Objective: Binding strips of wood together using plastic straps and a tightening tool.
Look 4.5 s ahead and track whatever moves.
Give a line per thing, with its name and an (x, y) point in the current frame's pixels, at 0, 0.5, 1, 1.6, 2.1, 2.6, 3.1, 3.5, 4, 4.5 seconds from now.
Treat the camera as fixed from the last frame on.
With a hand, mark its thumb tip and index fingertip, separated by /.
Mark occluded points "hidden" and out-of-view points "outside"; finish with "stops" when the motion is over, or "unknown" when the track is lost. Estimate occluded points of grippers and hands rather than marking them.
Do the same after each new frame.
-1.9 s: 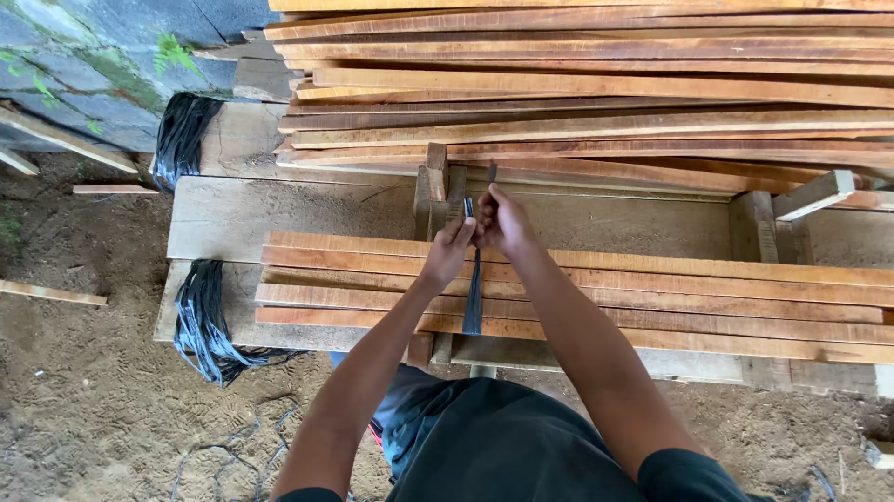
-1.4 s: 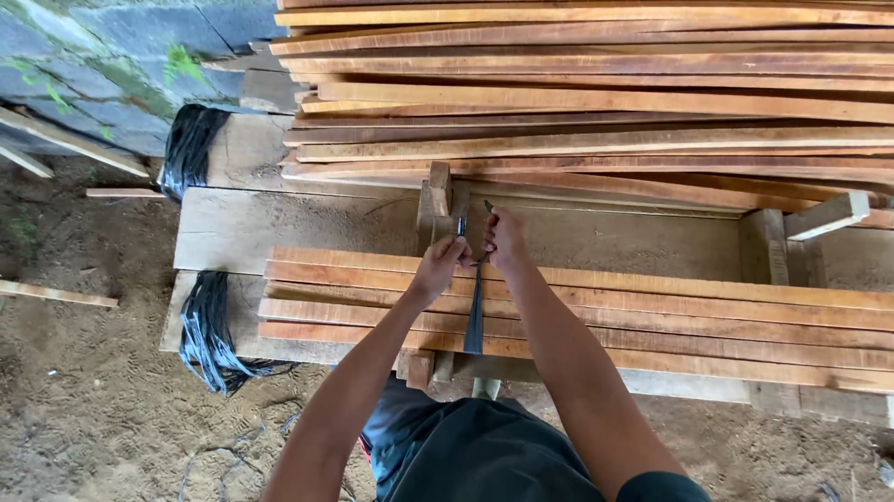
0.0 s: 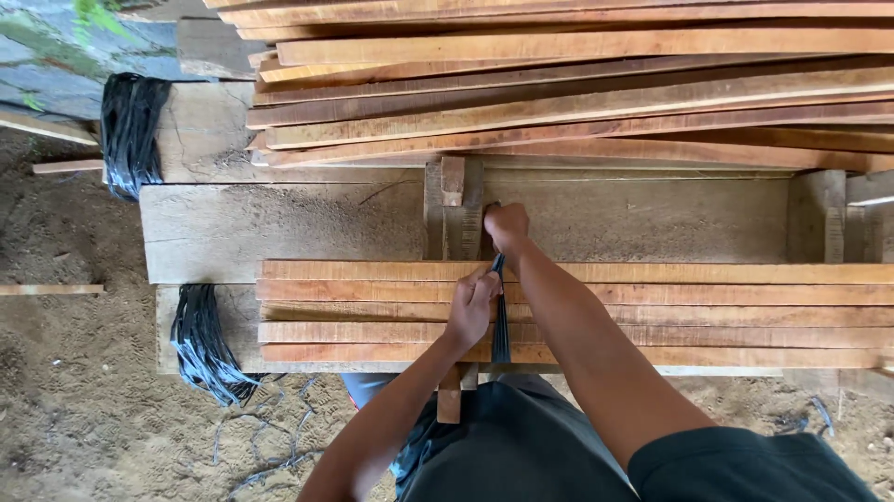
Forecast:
black plastic strap: (500, 310) (492, 309) (500, 325) (492, 314) (499, 325) (503, 324) (502, 328) (507, 323) (500, 316) (509, 330)
left hand: (491, 268)/(495, 296) (479, 273)/(483, 298) (492, 300)/(506, 314) (484, 282)/(492, 301) (486, 303)/(502, 315) (490, 286)/(504, 307) (493, 301)/(503, 327) (504, 299)/(513, 315) (483, 268)/(486, 294) (507, 305)/(508, 331)

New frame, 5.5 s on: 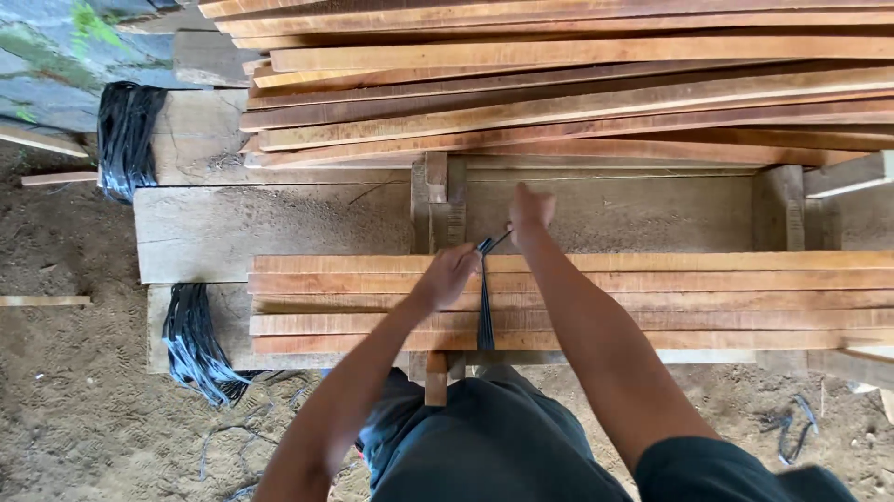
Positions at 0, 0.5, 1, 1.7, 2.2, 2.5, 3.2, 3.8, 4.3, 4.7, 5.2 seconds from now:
black plastic strap: (485, 290) (486, 294) (483, 314) (477, 319) (485, 304) stops
left hand: (480, 256)/(477, 274) (468, 225)/(467, 230) (473, 212)/(476, 230) (472, 243)/(476, 256) (485, 248)/(491, 253) (484, 253)/(481, 240) (480, 256)/(477, 254) (481, 254)/(477, 253) (473, 256)/(459, 253) (477, 270)/(459, 255) (477, 272)/(458, 252)
right hand: (522, 187)/(518, 204) (489, 283)/(493, 274) (484, 290)/(482, 265) (478, 291)/(473, 267) (514, 273)/(503, 276) (509, 234)/(503, 253) (484, 247)/(488, 234) (487, 266)/(484, 251) (484, 267)/(479, 259) (488, 268)/(485, 260) (489, 276)/(484, 269)

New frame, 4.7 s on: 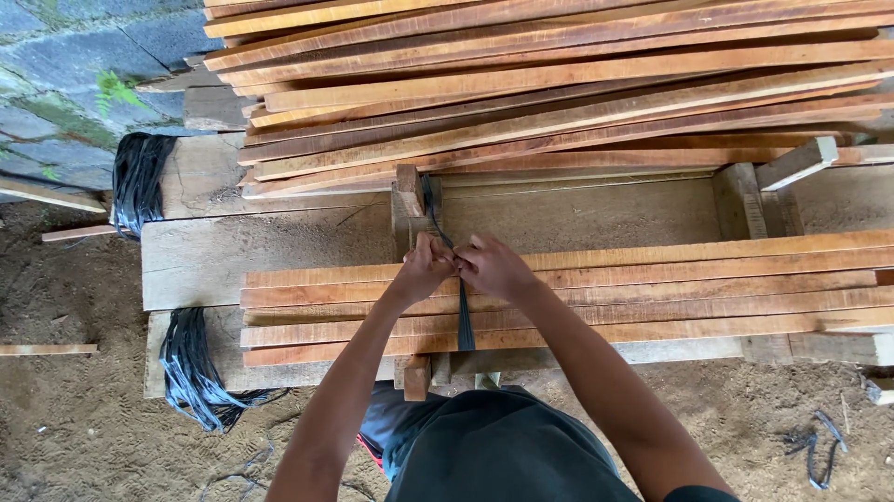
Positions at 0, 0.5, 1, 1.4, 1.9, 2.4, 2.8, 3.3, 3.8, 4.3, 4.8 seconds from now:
left hand: (455, 268)/(438, 254) (454, 268)/(435, 250) (456, 268)/(432, 251) (462, 267)/(437, 258) (456, 265)/(443, 267) (456, 264)/(443, 266) (457, 266)/(447, 259) (466, 266)/(457, 255) (451, 264)/(445, 264) (461, 267)/(446, 268) (460, 265)/(450, 281)
right hand: (464, 264)/(461, 258) (462, 267)/(458, 263) (459, 261)/(458, 262) (457, 260)/(468, 264) (455, 262)/(469, 265) (462, 263)/(463, 262) (468, 261)/(473, 258) (461, 254)/(469, 257) (459, 256)/(460, 250) (462, 249)/(468, 248) (444, 229)/(470, 239)

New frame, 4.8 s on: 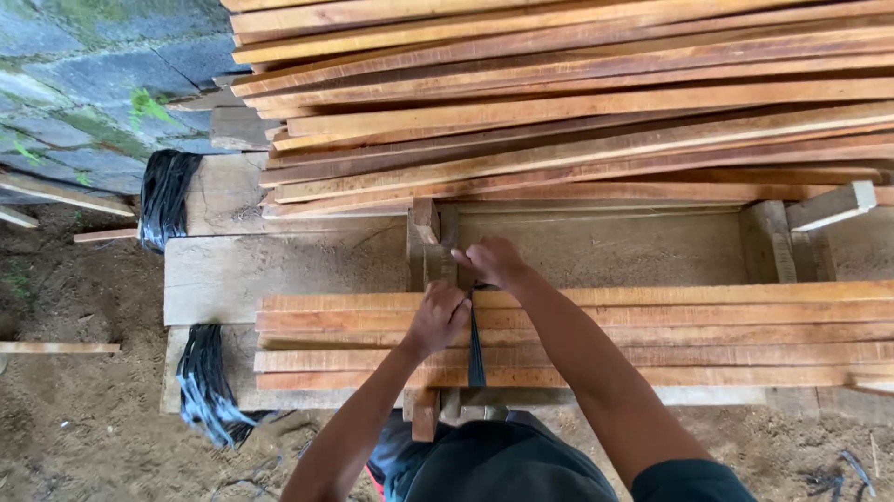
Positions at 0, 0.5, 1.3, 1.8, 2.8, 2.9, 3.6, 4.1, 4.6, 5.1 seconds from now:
bundle of wooden strips: (603, 336) (603, 336) (595, 333) (593, 328) (591, 296) (593, 294) (610, 286) (583, 283) (600, 286) (600, 286)
left hand: (469, 299)/(459, 314) (467, 298)/(461, 309) (386, 287)/(379, 289) (385, 288)/(381, 293) (312, 299)/(313, 316) (312, 300)/(313, 318) (300, 303)/(303, 307) (298, 303)/(292, 301) (187, 317)/(193, 323) (179, 311)/(192, 314)
right hand: (455, 255)/(481, 266) (466, 258)/(487, 268) (510, 272)/(537, 301) (518, 269)/(535, 281) (495, 302)/(529, 276) (495, 300)/(529, 274) (501, 297)/(537, 272) (407, 308)/(442, 296) (396, 321)/(430, 320) (390, 329)/(420, 328)

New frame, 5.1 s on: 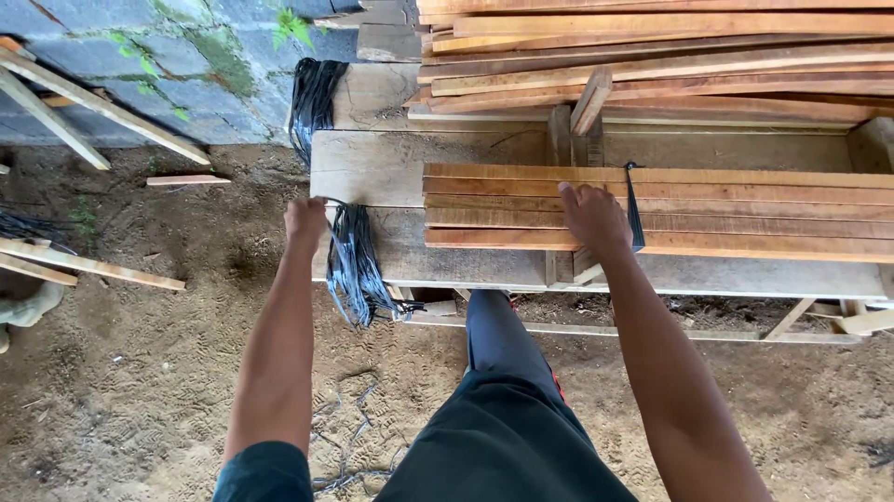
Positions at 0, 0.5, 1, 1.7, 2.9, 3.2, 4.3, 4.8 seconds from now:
black plastic strap: (332, 204) (349, 136) (546, 218) (825, 227) (828, 115) (849, 104) outside (851, 176)
left hand: (322, 202)/(327, 210) (343, 116)/(357, 122) (549, 226)/(547, 216) (803, 199)/(805, 216) (684, 43)/(701, 46) (718, 44)/(736, 48) outside (854, 282)/(857, 212)
right hand: (563, 190)/(575, 205) (573, 190)/(577, 200) (550, 188)/(534, 194) outside/(886, 289) outside outside outside (852, 172)/(844, 186)

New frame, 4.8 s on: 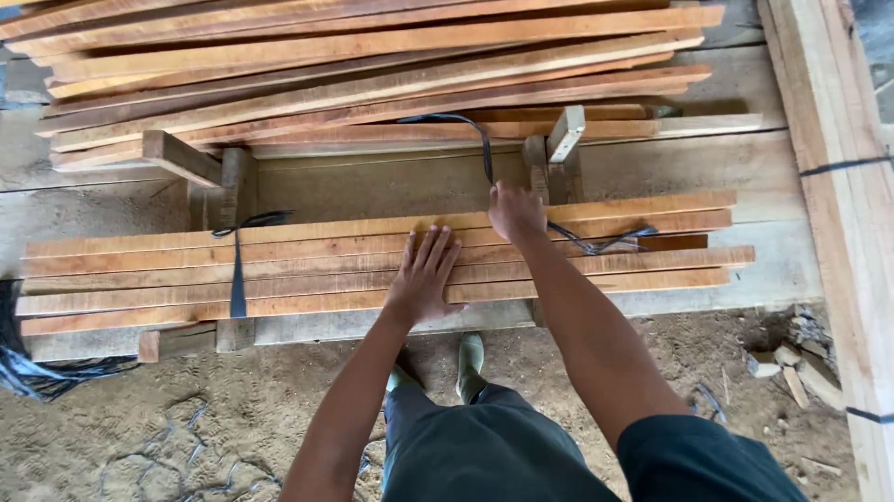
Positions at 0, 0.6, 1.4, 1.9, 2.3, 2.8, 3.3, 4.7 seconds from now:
black plastic strap: (500, 195) (496, 203) (491, 211) (479, 208) (548, 214) (512, 263) (530, 248) (500, 245)
left hand: (461, 313)/(459, 245) (464, 318)/(466, 275) (474, 305)/(476, 296) (494, 298)/(499, 292) (488, 324)/(499, 320) (484, 339)/(496, 328) (490, 330)/(500, 320) (505, 196)/(502, 195)
right hand: (494, 193)/(501, 204) (492, 207)/(492, 210) (489, 201)/(500, 215) (487, 199)/(494, 211) (498, 201)/(506, 207) (519, 307)/(521, 298) (543, 291)/(550, 301) (524, 197)/(522, 190)

